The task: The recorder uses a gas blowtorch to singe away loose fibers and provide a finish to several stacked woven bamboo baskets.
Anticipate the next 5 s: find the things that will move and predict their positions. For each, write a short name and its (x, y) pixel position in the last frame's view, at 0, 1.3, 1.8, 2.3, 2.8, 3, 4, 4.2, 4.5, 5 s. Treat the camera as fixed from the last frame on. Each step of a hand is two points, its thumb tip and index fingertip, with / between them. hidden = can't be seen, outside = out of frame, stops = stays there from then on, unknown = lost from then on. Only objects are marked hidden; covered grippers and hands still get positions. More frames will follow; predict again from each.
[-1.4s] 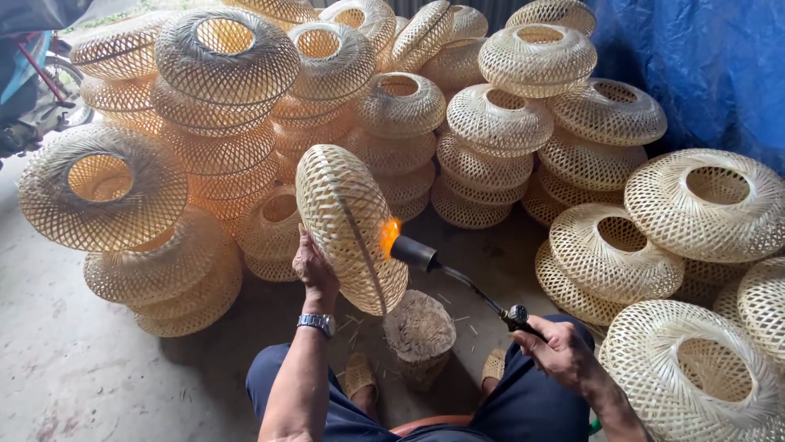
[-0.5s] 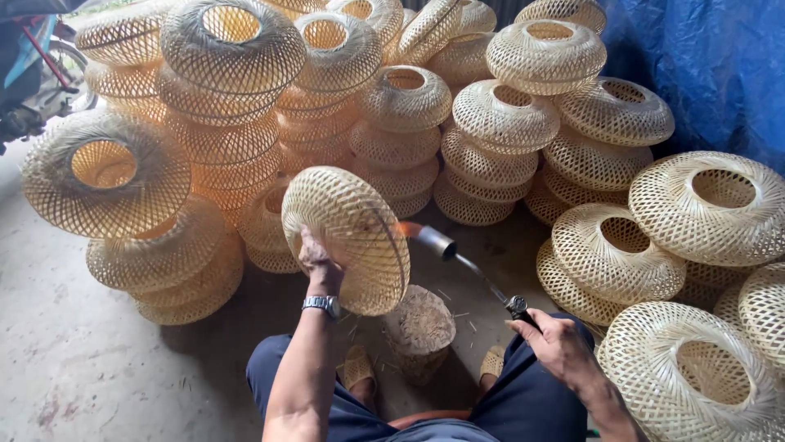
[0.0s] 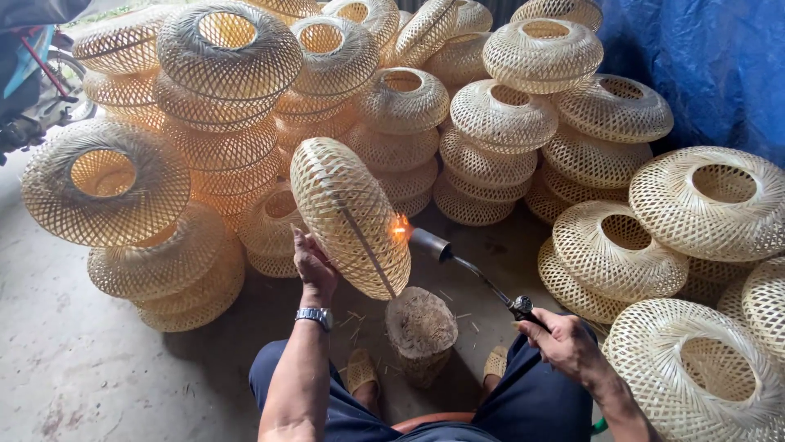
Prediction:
gas blowtorch with green hose: (476, 273) (464, 282) (464, 263) (458, 266) (449, 249) (437, 216) (451, 138) (419, 138) (405, 164) (429, 103)
woven bamboo basket: (351, 219) (320, 226) (335, 225) (336, 235) (346, 234) (347, 237) (378, 262) (399, 276) (411, 276) (403, 295)
left hand: (294, 234)/(320, 221) (294, 234)/(309, 241) (295, 235)/(315, 241) (295, 232)/(318, 232) (309, 241)/(324, 249) (313, 244)/(324, 259) (351, 264)/(359, 271) (386, 277)/(385, 288) (400, 281)/(392, 300) (360, 293)/(368, 291)
right hand: (524, 324)/(523, 332) (506, 336)/(506, 326) (505, 315)/(508, 312) (499, 315)/(505, 309) (496, 292)/(503, 287) (492, 245)/(510, 244) (482, 205)/(498, 199) (449, 206)/(466, 203) (444, 221)/(458, 210) (461, 157)/(488, 137)

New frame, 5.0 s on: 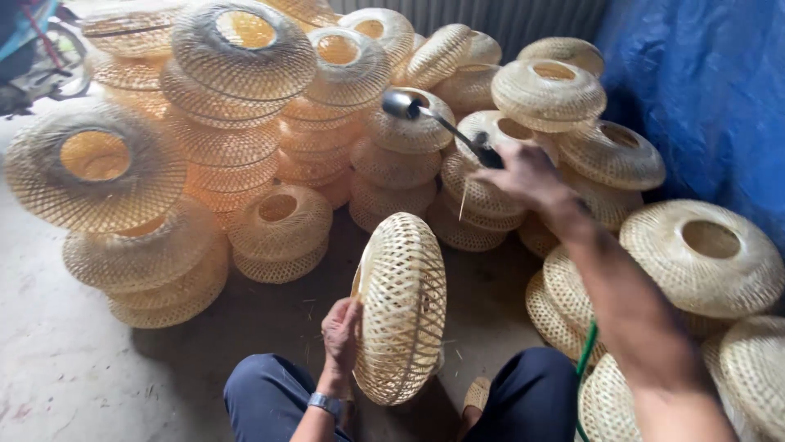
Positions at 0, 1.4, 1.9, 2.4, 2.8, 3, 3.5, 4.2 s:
gas blowtorch with green hose: (446, 125) (489, 197) (529, 199) (525, 188) (530, 206) (528, 196) (508, 213) (510, 272)
woven bamboo basket: (400, 308) (353, 313) (357, 308) (363, 312) (368, 322) (362, 318) (357, 302) (335, 269)
left hand: (358, 302)/(366, 301) (275, 321)/(299, 313) (269, 324)/(302, 313) (275, 336)/(301, 322) (276, 336)/(300, 320) (279, 338)/(303, 321) (280, 341)/(302, 321) (297, 298)/(314, 277)
right hand: (472, 179)/(497, 164) (563, 224)/(553, 215) (589, 226)/(594, 216) (572, 218)/(582, 207) (583, 227)/(593, 221) (585, 222)/(596, 224) (567, 237)/(572, 234) (567, 299)/(571, 299)

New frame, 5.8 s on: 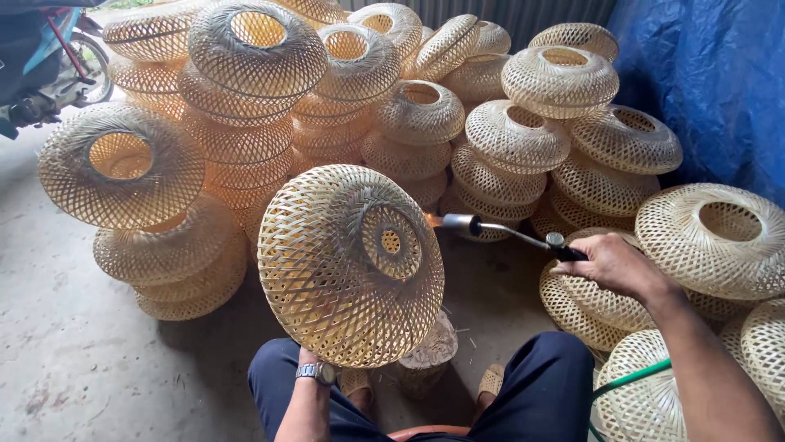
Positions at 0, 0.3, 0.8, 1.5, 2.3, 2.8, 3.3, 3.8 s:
gas blowtorch with green hose: (512, 232) (509, 284) (467, 260) (467, 264) (543, 216) (482, 289) (470, 236) (436, 237)
woven bamboo basket: (351, 265) (339, 254) (345, 256) (361, 265) (362, 281) (352, 246) (337, 236) (311, 237)
left hand: (314, 318)/(331, 308) (309, 318)/(328, 304) (289, 276)/(319, 255) (299, 274)/(323, 259) (309, 320)/(330, 310) (295, 262)/(316, 250) (275, 247)/(300, 235) (253, 244)/(278, 234)
right hand: (555, 271)/(572, 268) (559, 325)/(569, 331) (512, 305)/(522, 301) (525, 302)/(530, 300) (590, 254)/(598, 259) (537, 322)/(553, 327) (516, 267)/(524, 270) (493, 265)/(484, 264)

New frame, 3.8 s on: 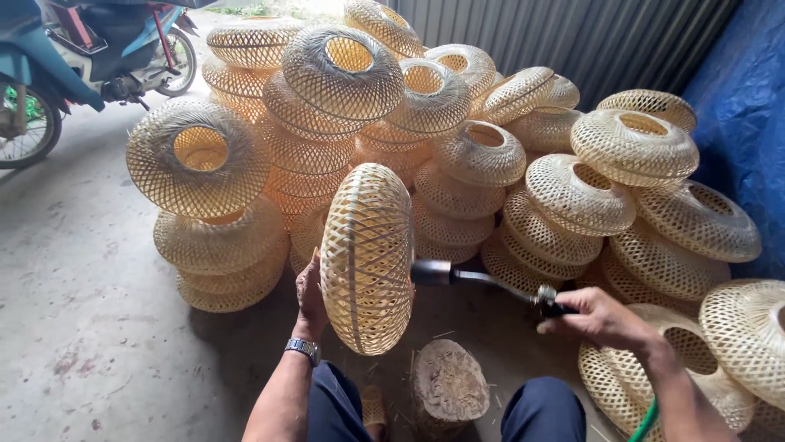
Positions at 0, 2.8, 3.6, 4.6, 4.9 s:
gas blowtorch with green hose: (493, 281) (515, 236) (572, 275) (526, 287) (517, 288)
woven bamboo basket: (751, 338) (751, 338) (751, 338) (751, 338) outside
left hand: (312, 255)/(336, 249) (350, 326)/(338, 308) (530, 352)/(526, 345) (547, 320)/(551, 321) (537, 323)/(542, 324)
right hand: (551, 323)/(541, 320) (555, 257)/(564, 245) (576, 315)/(588, 319) (713, 343)/(759, 338) (731, 353)/(780, 333)

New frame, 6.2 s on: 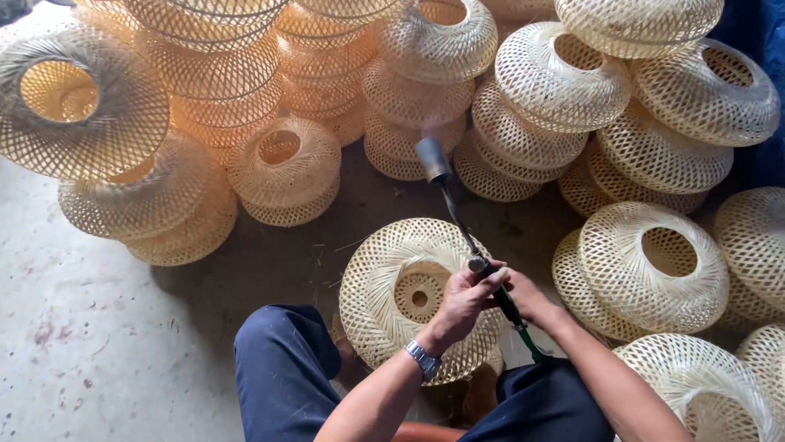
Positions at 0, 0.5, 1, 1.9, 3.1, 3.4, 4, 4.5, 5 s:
gas blowtorch with green hose: (462, 230) (507, 229) (508, 262) (496, 251) (495, 265) (490, 264) (493, 267) (520, 259) (504, 276)
woven bamboo basket: (421, 300) (421, 300) (414, 290) (417, 283) (410, 283) (412, 281) (406, 276) (408, 275) (416, 285)
left hand: (498, 274)/(503, 266) (502, 296)/(502, 297) (431, 331)/(433, 297) (416, 331)/(410, 297) (411, 336)/(417, 275) (423, 328)/(420, 274) (409, 328)/(409, 267) (411, 322)/(409, 281) (424, 332)/(424, 285)
right hand: (489, 299)/(483, 282) (538, 287)/(544, 270) (530, 297)/(550, 290) (501, 289)/(520, 285) (503, 300)/(523, 300) (501, 300)/(521, 298) (514, 303)/(535, 302) (524, 300)/(545, 300) (530, 308)/(550, 308)

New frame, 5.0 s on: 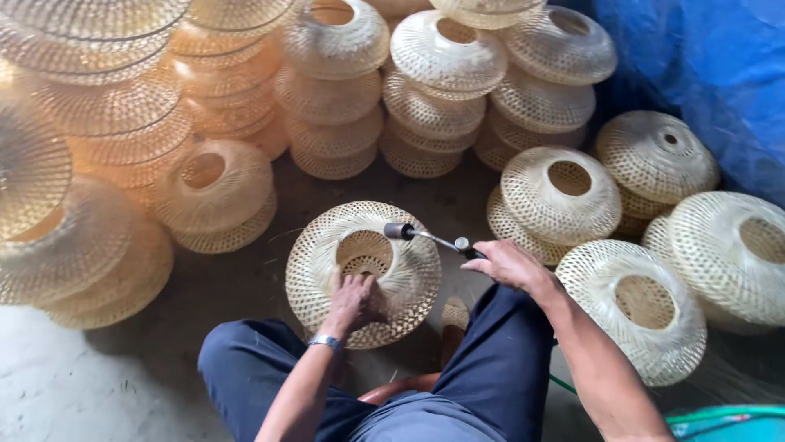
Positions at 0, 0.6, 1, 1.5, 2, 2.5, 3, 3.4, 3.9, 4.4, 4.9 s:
gas blowtorch with green hose: (438, 241) (432, 223) (444, 193) (456, 182) (447, 223) (446, 249) (462, 247) (455, 226) (462, 205) (454, 210) (436, 234)
woven bamboo basket: (363, 274) (353, 281) (335, 255) (328, 243) (323, 243) (335, 265) (345, 273) (332, 258) (327, 233) (311, 228) (303, 232)
left hand: (382, 318)/(372, 275) (369, 336)/(359, 287) (343, 323)/(342, 293) (322, 312)/(323, 293) (353, 308)/(334, 276) (388, 288)/(356, 272) (357, 305)/(349, 280) (357, 311)/(338, 286) (354, 299)/(335, 276) (361, 271)/(335, 259) (350, 244)/(322, 249)
right hand: (466, 262)/(483, 258) (459, 243)/(474, 243) (472, 221)/(482, 225) (495, 214)/(491, 214) (484, 252)/(487, 240) (477, 272)/(487, 264) (486, 277)/(497, 270) (484, 255)/(491, 260) (495, 241)/(495, 240) (479, 257)/(483, 237) (474, 271)/(479, 253)

